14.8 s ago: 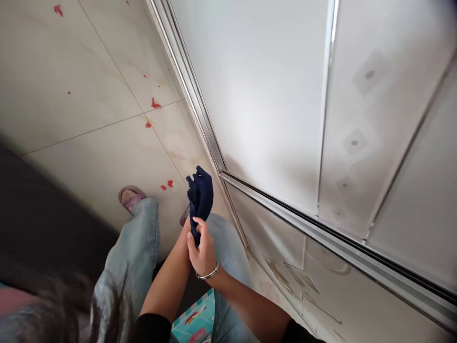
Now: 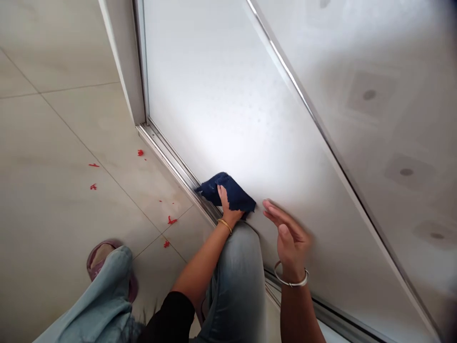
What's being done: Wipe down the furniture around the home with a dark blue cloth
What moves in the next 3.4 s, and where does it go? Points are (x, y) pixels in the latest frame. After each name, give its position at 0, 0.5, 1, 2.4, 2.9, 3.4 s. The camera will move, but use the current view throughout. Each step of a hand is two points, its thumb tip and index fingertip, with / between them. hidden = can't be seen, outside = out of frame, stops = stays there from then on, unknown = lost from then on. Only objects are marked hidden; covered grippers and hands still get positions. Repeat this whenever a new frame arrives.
dark blue cloth: hidden hidden (205, 166) (205, 165) (197, 164) (183, 177)
right hand: (279, 225)/(271, 210) (276, 224)/(268, 212) (273, 223)/(264, 211) (222, 191)/(219, 182) unknown

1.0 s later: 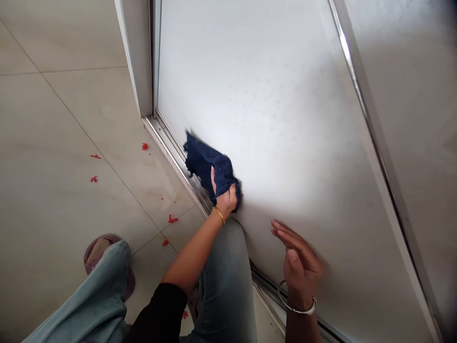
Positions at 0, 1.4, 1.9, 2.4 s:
dark blue cloth: (212, 171) (212, 169) (205, 169) (189, 181)
left hand: (231, 176)/(228, 163) (236, 174)/(227, 158) (219, 178)/(217, 161) (171, 186)/(189, 166)
right hand: (287, 248)/(277, 233) (232, 205)/(229, 194) unknown

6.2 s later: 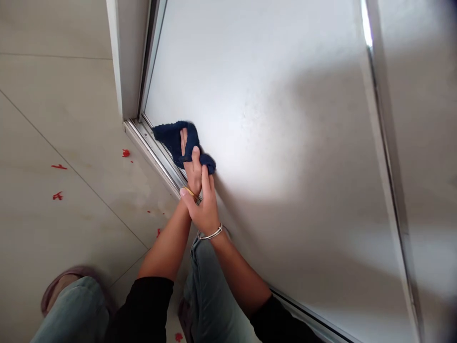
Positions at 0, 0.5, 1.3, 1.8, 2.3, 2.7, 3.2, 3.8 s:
dark blue cloth: (227, 188) (216, 176) (219, 183) (217, 185) (226, 188) (197, 117) outside (414, 21)
right hand: (180, 192)/(204, 163) (211, 226)/(233, 201) (212, 231)/(233, 205) unknown

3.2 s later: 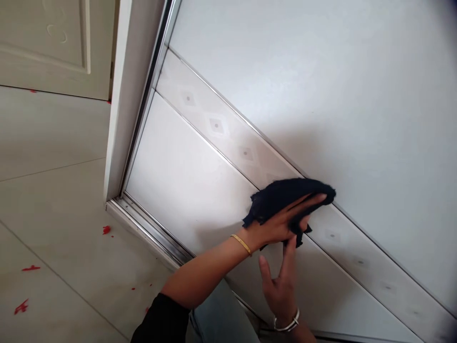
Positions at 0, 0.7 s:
dark blue cloth: (287, 201) (218, 152)
left hand: (303, 215)/(316, 199) (237, 157)/(235, 135)
right hand: (257, 257)/(288, 239) (211, 203)/(247, 172)

